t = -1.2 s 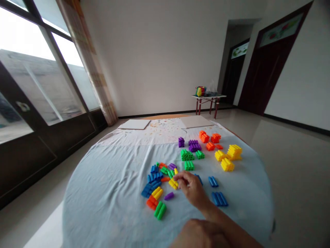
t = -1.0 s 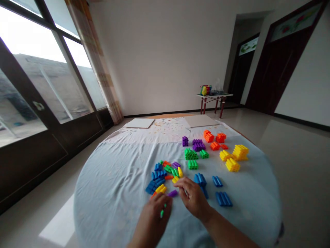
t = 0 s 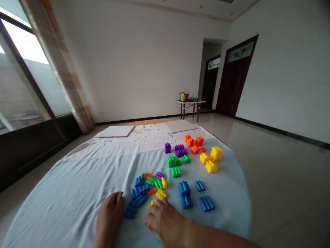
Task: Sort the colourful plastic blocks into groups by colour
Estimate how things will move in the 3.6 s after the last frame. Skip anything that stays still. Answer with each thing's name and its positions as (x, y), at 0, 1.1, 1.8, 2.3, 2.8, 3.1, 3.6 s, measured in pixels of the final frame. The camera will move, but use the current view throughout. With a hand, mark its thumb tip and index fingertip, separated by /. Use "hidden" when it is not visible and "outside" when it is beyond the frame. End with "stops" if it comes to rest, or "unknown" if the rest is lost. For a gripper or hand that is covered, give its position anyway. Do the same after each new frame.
orange three-tube block: (151, 227) (175, 175) (198, 139) stops
orange two-tube block: (149, 176) (149, 176) (149, 176) (149, 176) (147, 175) (145, 178) (149, 228)
right hand: (152, 233)/(146, 227) (178, 183)/(173, 171) (201, 145)/(202, 144) (189, 147)/(189, 147) (147, 180)/(147, 176) (146, 183)/(143, 179) (146, 247)/(143, 234)

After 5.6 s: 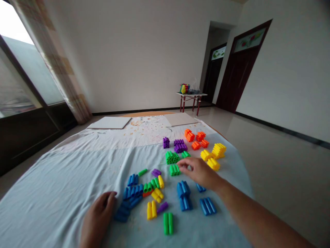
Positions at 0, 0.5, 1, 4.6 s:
green two-tube block: (168, 223) (163, 221) hidden (150, 193)
yellow two-tube block: (152, 210) (152, 210) (136, 209) (144, 204)
purple single-tube block: (162, 207) (159, 206) hidden (148, 183)
right hand: (181, 168)/(177, 164) (166, 225)/(158, 219) (136, 213)/(131, 202) (192, 204)/(189, 195)

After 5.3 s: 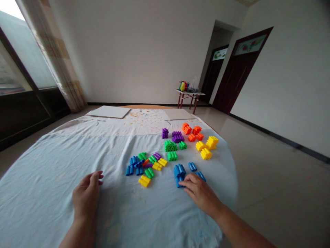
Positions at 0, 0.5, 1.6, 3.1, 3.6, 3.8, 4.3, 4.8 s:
blue three-tube block: (139, 170) (139, 170) (139, 170) (139, 170) (139, 182) (141, 198) stops
right hand: (186, 189)/(177, 185) (185, 190)/(179, 186) (187, 191)/(180, 183) (142, 169)/(138, 163) (142, 187)/(137, 184) (142, 203)/(138, 199) (140, 175)/(136, 174) (134, 163)/(135, 162)

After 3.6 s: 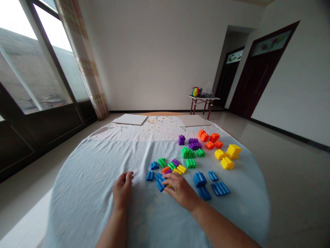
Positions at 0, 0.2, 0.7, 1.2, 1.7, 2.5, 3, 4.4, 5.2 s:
blue two-tube block: (154, 165) (154, 165) (154, 165) (153, 165) (180, 171) (204, 189) stops
blue three-tube block: (161, 185) (164, 201) (164, 201) (164, 201) (164, 201) (164, 201) (164, 201) (159, 183) (158, 185)
left hand: (131, 172)/(133, 174) (130, 172)/(132, 174) (131, 173)/(132, 175) (131, 173)/(133, 174) (132, 173)/(133, 175) (132, 173)/(133, 174) (135, 173)/(135, 175) (162, 185)/(155, 171) (161, 190)/(157, 180)
right hand: (165, 190)/(161, 186) (167, 205)/(163, 200) (163, 178)/(159, 176) (156, 166)/(156, 166) (184, 175)/(185, 174) (209, 192)/(213, 197) (206, 189)/(211, 193) (167, 168)/(169, 163) (173, 191)/(170, 180)

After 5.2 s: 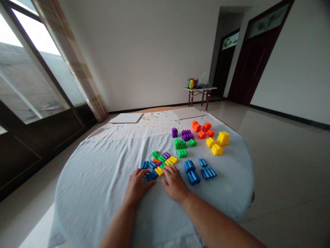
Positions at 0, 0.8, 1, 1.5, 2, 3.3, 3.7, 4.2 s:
blue three-tube block: (152, 176) (155, 182) (155, 183) (210, 167) stops
left hand: (154, 180)/(150, 172) (138, 169)/(138, 170) (137, 169)/(138, 171) (138, 169)/(139, 171) (137, 169)/(138, 171) (134, 169)/(137, 171) (126, 169)/(131, 171) (126, 169)/(131, 171)
right hand: (164, 180)/(161, 170) (157, 182)/(153, 181) (157, 182)/(153, 181) (217, 170)/(212, 165) (217, 175)/(213, 166) (160, 165)/(156, 160) (152, 161)/(151, 157) (156, 160)/(153, 156)

